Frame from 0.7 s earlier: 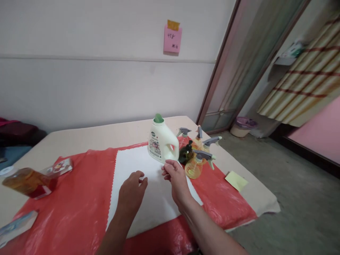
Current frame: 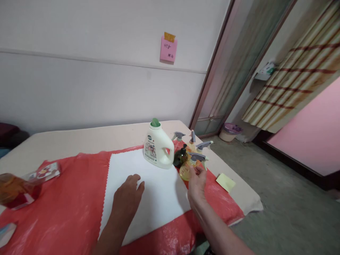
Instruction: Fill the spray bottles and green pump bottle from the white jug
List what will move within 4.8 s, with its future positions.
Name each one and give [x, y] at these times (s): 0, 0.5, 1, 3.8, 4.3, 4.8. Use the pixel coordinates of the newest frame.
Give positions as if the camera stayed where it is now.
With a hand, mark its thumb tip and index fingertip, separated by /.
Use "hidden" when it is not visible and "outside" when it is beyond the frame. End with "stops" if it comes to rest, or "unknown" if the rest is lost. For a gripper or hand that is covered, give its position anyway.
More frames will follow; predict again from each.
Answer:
white detergent jug with green spout: [157, 146] [157, 146] [157, 146] [157, 146] [152, 147] [149, 151]
clear yellow spray bottle body: [186, 171] [184, 172] [165, 187] [189, 171] stops
gray trigger spray head with tube: [198, 157] [194, 158] [177, 159] [196, 158] stops
left hand: [140, 181]/[141, 182] [142, 183]/[144, 183] [170, 199]/[159, 174] [138, 182]/[136, 176] [135, 183]/[134, 177] [135, 182]/[134, 178]
right hand: [192, 165]/[195, 166] [185, 158]/[188, 158] [170, 165]/[167, 165] [168, 162]/[175, 153] [160, 153]/[162, 151] [152, 162]/[155, 159]

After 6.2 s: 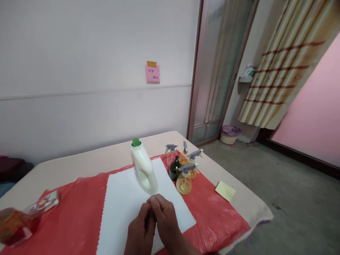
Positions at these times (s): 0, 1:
left hand: [153, 210]/[155, 213] [146, 208]/[138, 194]
right hand: [151, 196]/[151, 212] [149, 202]/[148, 194]

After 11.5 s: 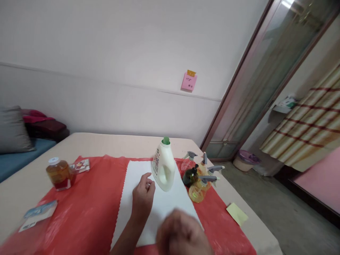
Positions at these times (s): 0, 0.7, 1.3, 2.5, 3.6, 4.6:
white detergent jug with green spout: [164, 165] [163, 158] stops
left hand: [152, 181]/[152, 175] [155, 190]/[155, 185] [158, 188]/[156, 180] [161, 192]/[150, 171] [164, 194]/[150, 174] [168, 203]/[171, 196]

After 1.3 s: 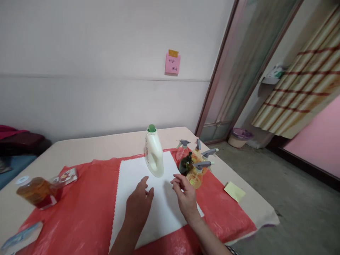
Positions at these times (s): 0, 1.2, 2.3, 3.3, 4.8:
left hand: [149, 187]/[148, 178] [153, 191]/[139, 171] [157, 191]/[140, 173] [163, 199]/[166, 191] [164, 193]/[163, 185]
right hand: [174, 181]/[173, 176] [175, 188]/[176, 164] [171, 186]/[171, 169] [149, 210]/[157, 219] unknown

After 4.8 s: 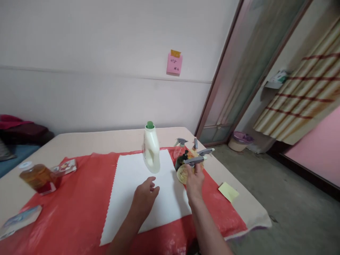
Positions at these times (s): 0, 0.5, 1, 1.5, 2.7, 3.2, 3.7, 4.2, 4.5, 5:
clear yellow spray bottle body: hidden [168, 184] [169, 193] [169, 191] [168, 199] [136, 175] [133, 177] [135, 184] stops
gray trigger spray head with tube: hidden [183, 161] [185, 161] [181, 161] [217, 158] [175, 167] [170, 177] [170, 180] [169, 182] [170, 184]
left hand: [156, 186]/[156, 179] [171, 197]/[160, 173] [171, 197]/[164, 179] [175, 207]/[165, 179] [168, 215]/[166, 187] [143, 181]/[134, 165] [137, 182]/[130, 169] [139, 185]/[128, 167] [119, 187]/[119, 185] outside/[88, 249]

